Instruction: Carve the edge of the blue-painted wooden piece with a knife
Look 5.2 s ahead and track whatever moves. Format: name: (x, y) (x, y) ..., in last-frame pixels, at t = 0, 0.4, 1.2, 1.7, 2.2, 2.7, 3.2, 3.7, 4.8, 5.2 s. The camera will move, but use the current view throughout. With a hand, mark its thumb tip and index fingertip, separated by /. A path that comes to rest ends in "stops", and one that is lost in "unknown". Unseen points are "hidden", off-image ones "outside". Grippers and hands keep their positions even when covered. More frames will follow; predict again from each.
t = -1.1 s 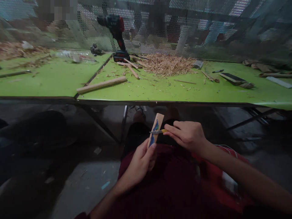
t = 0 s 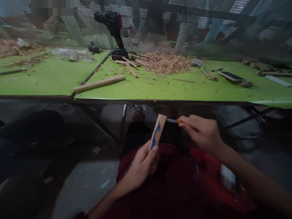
yellow-handled carving knife: (178, 121) (161, 132) (198, 105) (161, 133) (163, 131) (169, 129) (162, 130) (165, 130) (161, 131) (185, 109)
left hand: (160, 145)/(153, 153) (158, 143)/(155, 149) (158, 152)/(153, 162) (158, 144)/(154, 150) (158, 145)/(154, 153) (158, 144)/(154, 152) (158, 144)/(154, 151) (158, 146)/(152, 153) (157, 144)/(154, 149) (155, 145)/(150, 155)
right hand: (181, 126)/(177, 121) (164, 134)/(163, 130) (197, 108)/(193, 107) (163, 136)/(161, 131) (166, 130)/(165, 127) (172, 131)/(168, 128) (165, 131)/(164, 128) (167, 131)/(167, 126) (163, 133)/(162, 130) (186, 111)/(183, 110)

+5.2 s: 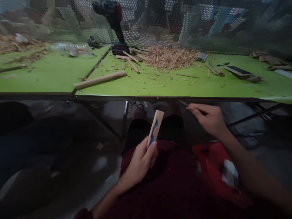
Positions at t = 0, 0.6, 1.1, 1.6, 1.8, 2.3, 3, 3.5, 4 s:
blue-painted wooden piece: (155, 128) (156, 127) (158, 130) (159, 134) (158, 132) (158, 135) (154, 131) (153, 142) (152, 136)
yellow-handled carving knife: (188, 106) (163, 120) (169, 118) (178, 118) (166, 127) (194, 100) (164, 121) (195, 98) (167, 124)
left hand: (157, 142)/(153, 152) (156, 141)/(153, 148) (154, 144)/(151, 152) (156, 147)/(154, 154) (154, 145)/(153, 152) (152, 146)/(150, 152) (154, 143)/(150, 150) (151, 152)/(145, 161) (152, 150)/(150, 155)
right hand: (189, 108)/(186, 107) (166, 123)/(166, 118) (173, 116)/(173, 112) (180, 122)/(176, 119) (170, 129)/(168, 125) (194, 104)/(193, 102) (167, 123)/(167, 118) (192, 106)/(189, 105) (170, 126)/(167, 122)

